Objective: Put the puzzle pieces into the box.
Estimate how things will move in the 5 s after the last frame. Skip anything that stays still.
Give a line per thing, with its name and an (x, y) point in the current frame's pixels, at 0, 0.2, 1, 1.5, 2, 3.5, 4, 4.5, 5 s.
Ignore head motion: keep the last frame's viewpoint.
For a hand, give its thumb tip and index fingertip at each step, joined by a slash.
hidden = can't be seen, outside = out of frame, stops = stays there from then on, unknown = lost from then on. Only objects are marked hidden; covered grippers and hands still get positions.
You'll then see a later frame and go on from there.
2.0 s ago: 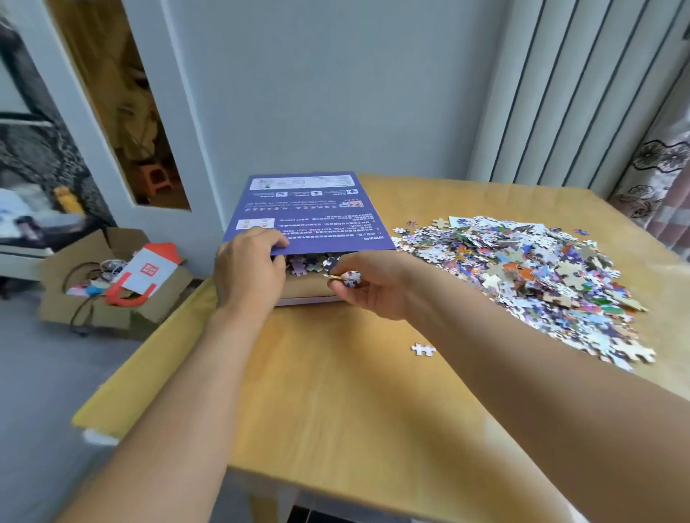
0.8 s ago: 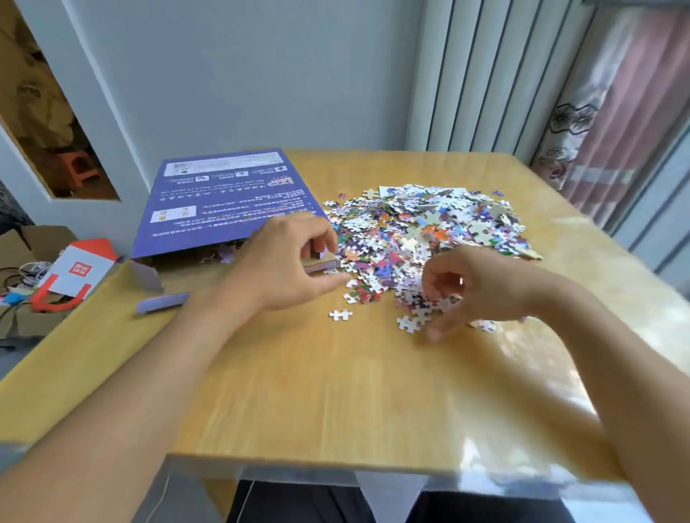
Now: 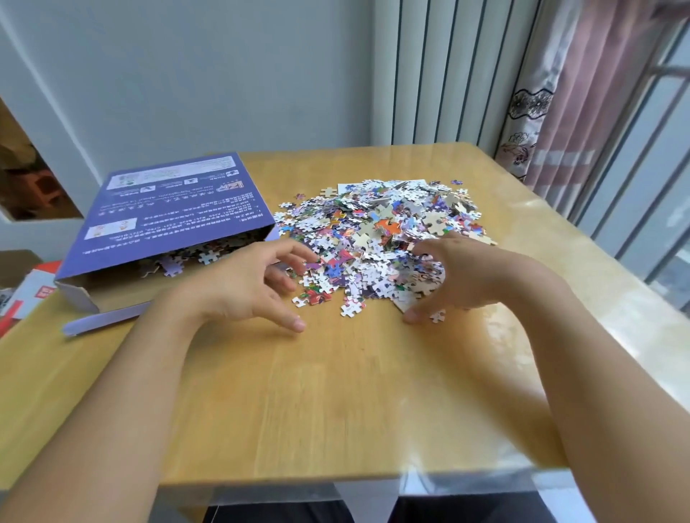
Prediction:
handful of puzzle pieces: (420, 275) (413, 269) (399, 265) (402, 267) (404, 258) (224, 267) (214, 261) (219, 259) (191, 262)
left hand: (304, 331)/(320, 266) (291, 327)/(314, 277) (327, 260)/(321, 249) (327, 262)/(322, 252) (328, 262)/(321, 251) (213, 290)/(186, 240) (205, 279)/(187, 241) (187, 283)/(179, 275) (190, 266)/(179, 270)
right hand: (403, 321)/(410, 247) (394, 302)/(400, 250) (402, 257)/(398, 248) (384, 295)/(395, 245) (404, 269)/(399, 245) (201, 257)/(209, 256) (217, 242)/(215, 237) (227, 276)/(239, 235) (206, 272)/(222, 285)

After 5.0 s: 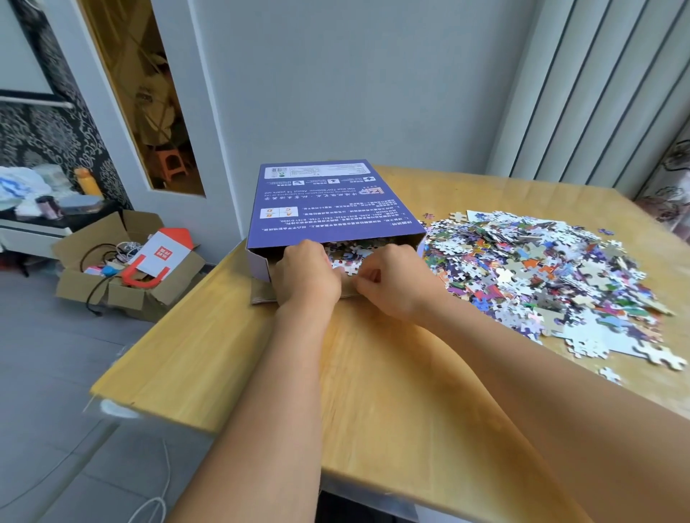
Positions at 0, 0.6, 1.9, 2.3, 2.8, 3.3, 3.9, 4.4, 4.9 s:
purple puzzle box: (327, 213) (327, 215) (343, 215) (324, 207) (320, 207) (322, 215) (335, 224) stops
handful of puzzle pieces: hidden hidden hidden hidden hidden hidden hidden (535, 309) (544, 294)
left hand: (339, 266)/(329, 266) (339, 272)/(331, 270) (411, 282)/(413, 275) (377, 242)/(379, 241) (374, 253)/(376, 255) (368, 285)/(374, 289) (404, 289)/(395, 296) (497, 335)/(493, 298) (527, 289)/(511, 264)
right hand: (359, 275)/(369, 290) (354, 278)/(345, 272) (445, 325)/(454, 265) (441, 243)/(433, 235) (415, 260)/(413, 259) (423, 291)/(420, 299) (473, 317)/(460, 315) (622, 403)/(611, 348) (548, 326)/(560, 279)

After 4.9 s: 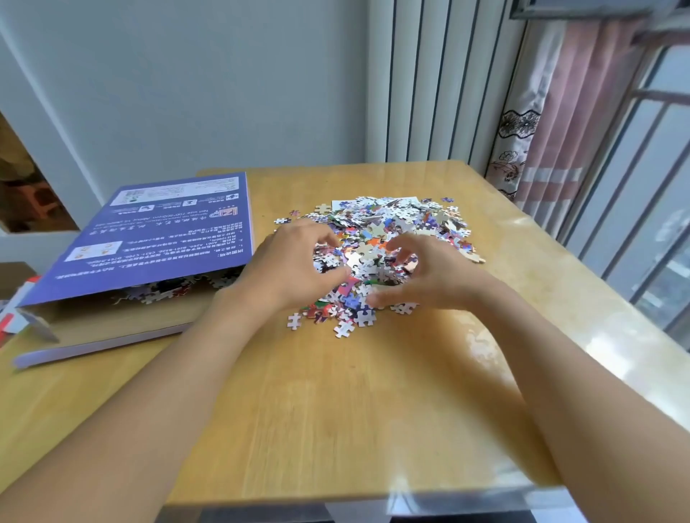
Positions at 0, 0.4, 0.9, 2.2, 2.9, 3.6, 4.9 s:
purple puzzle box: (156, 246) (156, 246) (156, 246) (152, 241) (139, 231) (149, 229) (149, 253)
handful of puzzle pieces: (364, 270) (348, 275) (353, 266) (215, 278) (166, 253) (181, 253) hidden
left hand: (351, 268)/(338, 248) (350, 279)/(327, 248) (348, 271)/(334, 247) (160, 289)/(161, 261) (127, 235)/(145, 220) (139, 231)/(156, 219) (215, 291)/(216, 243)
right hand: (366, 299)/(384, 252) (341, 314)/(368, 262) (357, 286)/(369, 261) (198, 268)/(196, 263) (169, 248)/(161, 228) (211, 254)/(207, 232) (291, 331)/(290, 270)

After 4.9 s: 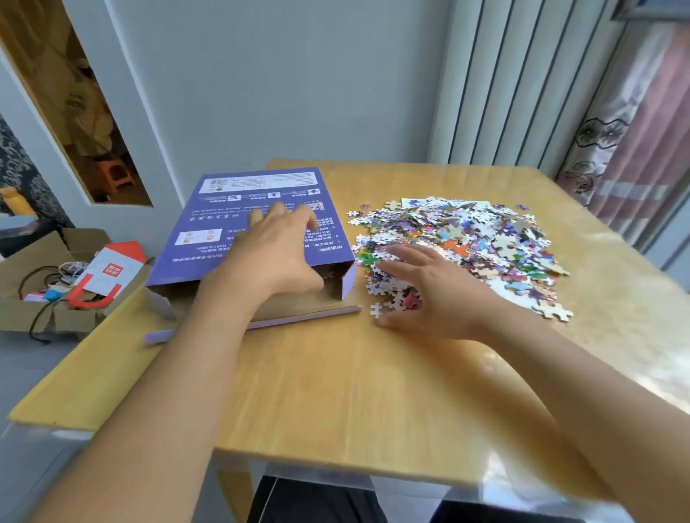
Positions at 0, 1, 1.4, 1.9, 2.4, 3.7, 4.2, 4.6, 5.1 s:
handful of puzzle pieces: (394, 287) (414, 274) (413, 270) (436, 251) (459, 256) (463, 262) (473, 268) (468, 246) (329, 261)
left hand: (312, 273)/(315, 229) (387, 271)/(398, 252) (393, 269)/(400, 257) (424, 256)/(413, 230) (423, 297)/(408, 261) (404, 237)/(402, 248) (415, 252)/(408, 255) (343, 270)/(347, 212) (250, 244)/(255, 229)
right hand: (377, 319)/(375, 261) (412, 286)/(417, 265) (407, 280)/(409, 264) (435, 252)/(437, 243) (450, 278)/(451, 251) (451, 283)/(455, 261) (453, 284)/(458, 270) (451, 245)/(450, 243) (325, 269)/(328, 266)

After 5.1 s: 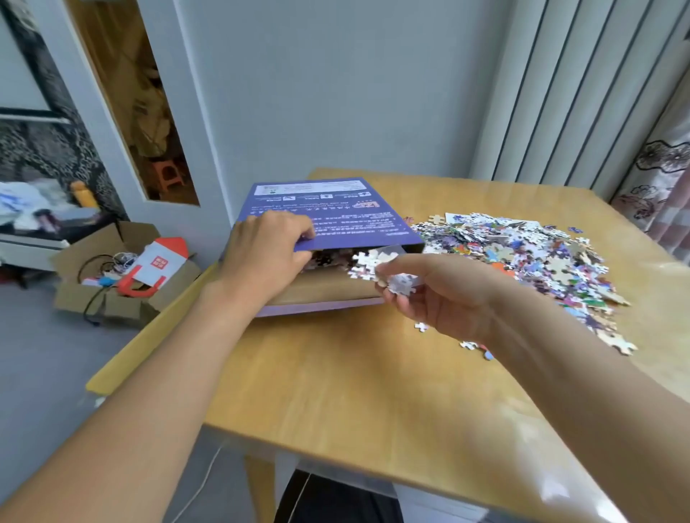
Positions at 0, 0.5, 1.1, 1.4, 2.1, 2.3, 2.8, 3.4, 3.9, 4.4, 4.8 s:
purple puzzle box: (318, 231) (324, 221) (317, 226) (328, 236) (319, 239) (319, 239) (319, 239) (319, 239) (319, 232) (323, 221) (330, 219)
handful of puzzle pieces: (383, 271) (386, 234) (362, 246) hidden hidden hidden hidden hidden hidden hidden hidden
handful of puzzle pieces: hidden hidden hidden (466, 293) (455, 284) (461, 289) (458, 287) (470, 285) (462, 257) (379, 248) (352, 246)
left hand: (303, 248)/(308, 235) (310, 220)/(317, 216) (304, 229)/(309, 226) (291, 268)/(300, 264) (449, 299)/(452, 274) (454, 298)/(461, 279) (434, 283)/(449, 275) (448, 298)/(445, 291) (320, 289)/(331, 242) (315, 232)/(329, 221) (324, 223)/(332, 221)
right hand: (378, 278)/(380, 275) (375, 241)/(376, 237) (411, 227)/(405, 221) (457, 339)/(464, 262) (462, 292)/(459, 268) (461, 298)/(468, 271) (457, 302)/(464, 283) (474, 286)/(493, 296) (458, 254)/(468, 251) (378, 239)/(375, 246) (356, 245)/(354, 238)

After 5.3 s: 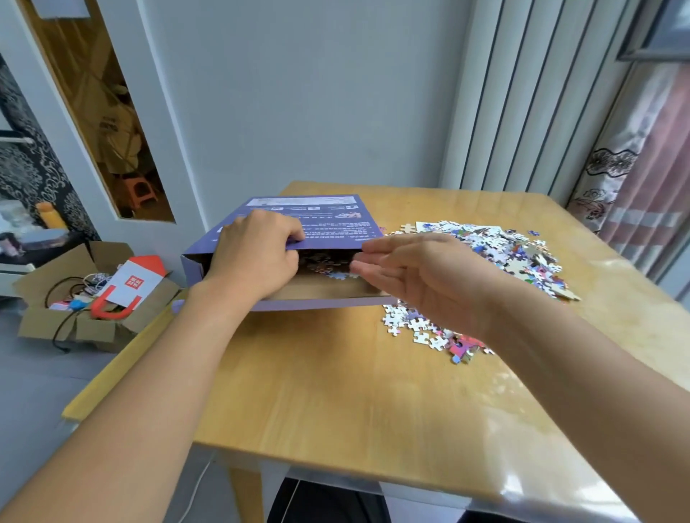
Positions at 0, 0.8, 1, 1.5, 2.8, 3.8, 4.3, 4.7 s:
purple puzzle box: (293, 237) (302, 258) (302, 258) (302, 258) (298, 249) (306, 233) (302, 256) (302, 258)
handful of puzzle pieces: (437, 332) (460, 321) (469, 325) (472, 321) (347, 272) (322, 266) (338, 300) hidden
left hand: (284, 246)/(301, 236) (428, 300)/(407, 287) (449, 319)/(410, 306) (465, 332)/(454, 302) (274, 281)/(283, 267) (294, 234)/(302, 229) (274, 289)/(288, 280) (430, 321)/(421, 282)
right hand: (383, 269)/(368, 261) (460, 328)/(457, 301) (465, 356)/(462, 296) (480, 350)/(462, 307) (348, 273)/(353, 250) (332, 273)/(335, 283) (403, 283)/(384, 284) (475, 354)/(468, 337)

